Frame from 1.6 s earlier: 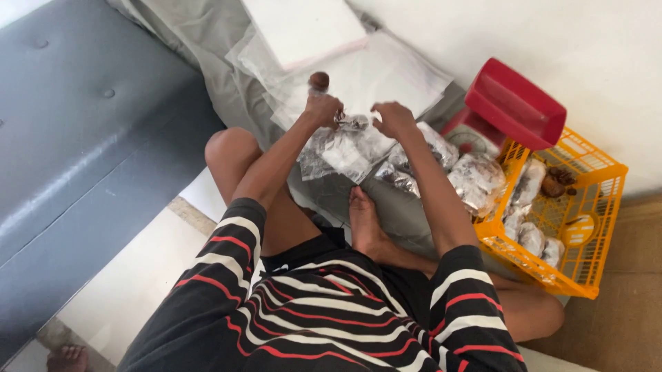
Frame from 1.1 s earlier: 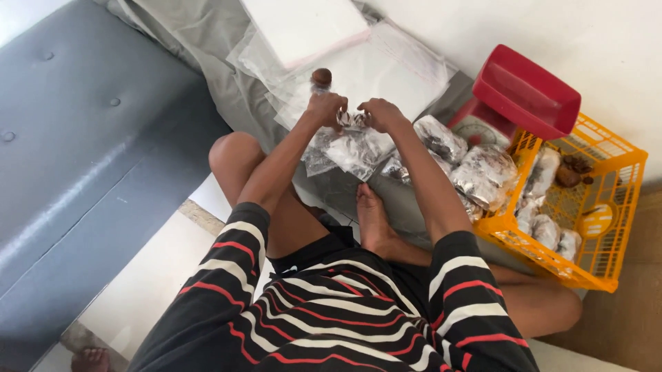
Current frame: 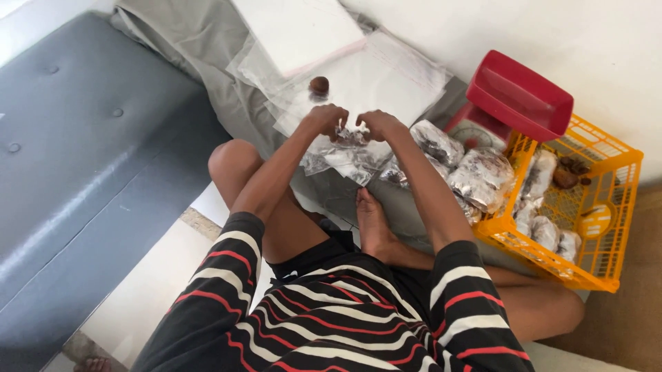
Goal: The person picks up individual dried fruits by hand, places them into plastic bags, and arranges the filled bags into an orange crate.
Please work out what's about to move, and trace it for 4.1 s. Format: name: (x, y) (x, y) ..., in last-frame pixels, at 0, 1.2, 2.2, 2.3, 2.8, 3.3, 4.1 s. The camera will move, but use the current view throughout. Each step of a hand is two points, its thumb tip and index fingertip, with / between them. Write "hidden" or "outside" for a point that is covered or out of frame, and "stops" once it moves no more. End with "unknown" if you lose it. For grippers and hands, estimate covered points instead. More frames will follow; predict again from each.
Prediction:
plastic-wrapped fruit packet: (353, 135) (351, 148) (367, 126) (375, 128) (413, 132) (437, 122) (448, 86)
left hand: (333, 142)/(341, 128) (338, 163)/(340, 144) (345, 142)/(352, 117) (354, 140)/(361, 112) (380, 140)/(400, 115) (409, 130)/(442, 101) (427, 92)/(458, 57)
right hand: (363, 134)/(359, 125) (363, 156)/(361, 142) (375, 155)/(383, 125) (381, 151)/(394, 123) (407, 162)/(432, 132) (438, 152)/(467, 129) (467, 110)/(472, 83)

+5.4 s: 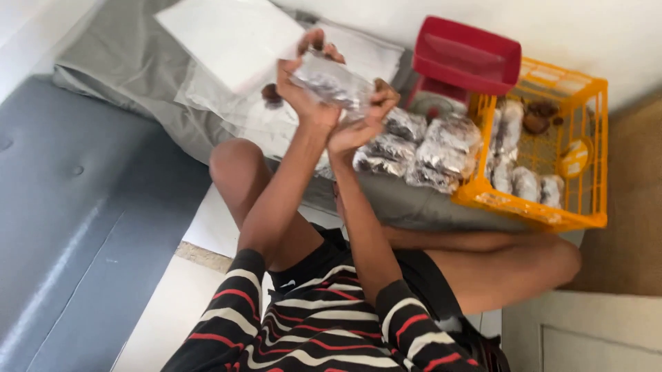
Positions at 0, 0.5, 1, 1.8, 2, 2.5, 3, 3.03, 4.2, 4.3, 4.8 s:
plastic-wrapped fruit packet: (333, 85) (367, 74) (397, 71) (408, 182) (389, 190) (394, 200) (419, 199) (422, 198) (534, 143) (528, 145) (523, 148)
left hand: (303, 66)/(312, 47) (341, 68)/(348, 66) (359, 89)/(364, 61) (395, 207)/(397, 156) (382, 217)/(381, 171) (386, 226)/(387, 182) (410, 229)/(412, 181) (413, 227)/(416, 179) (382, 178)/(390, 161) (380, 179)/(389, 162) (372, 175)/(379, 158)
right hand: (387, 112)/(373, 105) (413, 94)/(412, 72) (444, 66)/(435, 45) (411, 180)/(435, 155) (397, 193)/(405, 164) (399, 204)/(408, 179) (407, 211)/(435, 182) (411, 210)/(439, 181) (532, 136)/(538, 132) (522, 134)/(546, 133) (525, 129)/(533, 139)

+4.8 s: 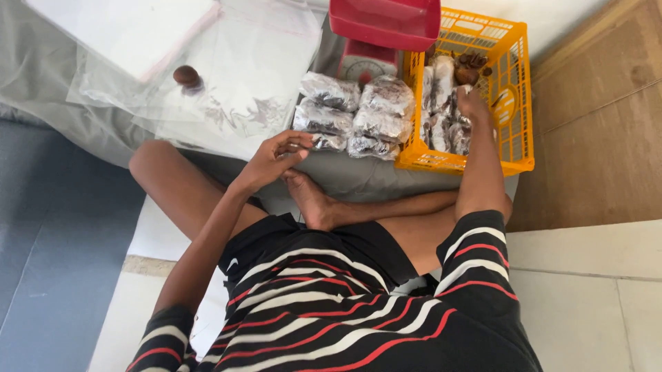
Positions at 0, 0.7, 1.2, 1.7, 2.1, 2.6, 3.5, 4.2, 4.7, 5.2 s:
pointed golden-brown fruit: (467, 75) (467, 75) (467, 75) (467, 75) (467, 75) (467, 75) (471, 65) (496, 25) (458, 10) outside
left hand: (308, 155)/(314, 135) (315, 154)/(320, 137) (370, 149)/(378, 136) (422, 153)/(432, 143) (422, 153)/(435, 142) (422, 155)/(432, 143) (424, 154)/(433, 144) (430, 107)/(442, 91) (443, 27)/outside (420, 0)/outside
right hand: (461, 84)/(471, 93) (476, 92)/(485, 91) (463, 107)/(467, 98) (486, 104)/(489, 105) (495, 95)/(497, 99) (489, 79)/(493, 78) (466, 72)/(477, 67) (486, 31)/(509, 34) (483, 9)/(450, 17) outside

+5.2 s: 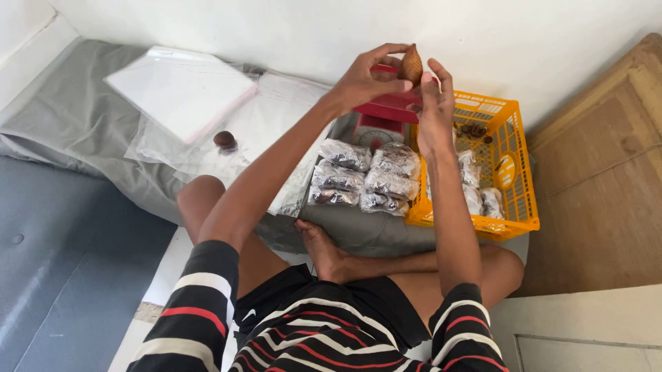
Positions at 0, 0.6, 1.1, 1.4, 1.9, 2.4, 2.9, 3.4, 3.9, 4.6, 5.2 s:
pointed golden-brown fruit: (411, 67) (383, 72) (385, 78) (379, 95) stops
dark brown fruit: hidden (434, 118) (434, 118) (434, 118) (434, 118) (434, 118) hidden hidden hidden (461, 125) (446, 150)
left hand: (412, 85)/(411, 45) (392, 80)/(373, 66) (391, 85)/(381, 76) (391, 95)/(377, 84) (397, 85)/(376, 82) (443, 210)/(442, 207) (436, 214)/(444, 209) (435, 211)/(440, 208) (434, 214)/(438, 212) (424, 163)/(425, 157) (438, 147)/(435, 151)
right hand: (430, 75)/(431, 62) (500, 136)/(499, 132) (500, 145)/(497, 145) (499, 143)/(495, 142) (506, 153)/(501, 153) (501, 148)/(495, 146) (446, 125)/(446, 124) (433, 117)/(447, 118) (435, 129)/(440, 131) (467, 117)/(461, 126) (464, 128)/(445, 146)

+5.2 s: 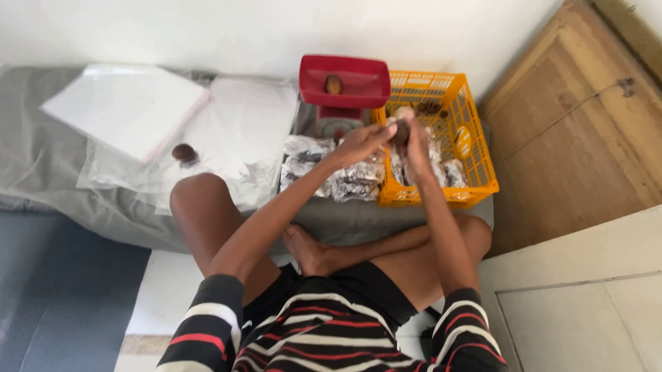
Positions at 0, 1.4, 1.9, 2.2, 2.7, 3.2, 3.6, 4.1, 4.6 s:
dark brown fruit: (399, 131) (357, 85) (348, 97) stops
round reddish-brown fruit: (183, 153) (183, 153) (183, 153) (183, 153) (183, 153) (183, 153) (179, 168) (183, 165) (208, 143)
left hand: (392, 129)/(392, 133) (362, 95)/(347, 76) (363, 77)/(344, 57) unknown
right hand: (413, 108)/(399, 128) (431, 165)/(431, 155) (437, 167)/(438, 160) (425, 153)/(424, 150) (331, 171)/(329, 166) (204, 194)/(203, 184) (184, 182)/(171, 166) (186, 172)/(177, 163) (202, 152)/(209, 134)

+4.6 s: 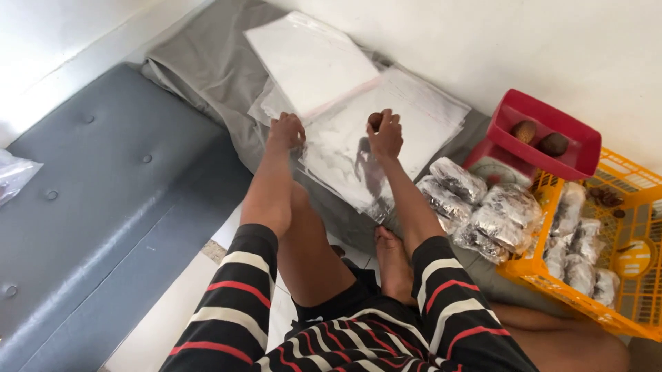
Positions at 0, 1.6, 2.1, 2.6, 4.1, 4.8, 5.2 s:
round reddish-brown fruit: (376, 121) (336, 132) stops
clear plastic bag: (305, 119) (308, 66) (353, 69) (440, 107) (391, 172) (383, 165) (379, 166)
left hand: (301, 141)/(303, 139) outside unknown
right hand: (366, 126)/(382, 112) (444, 76)/(430, 60) (470, 107)/(483, 100) (494, 179)/(483, 193) (411, 218)/(417, 203) (383, 205)/(396, 186) (416, 201)/(431, 182)

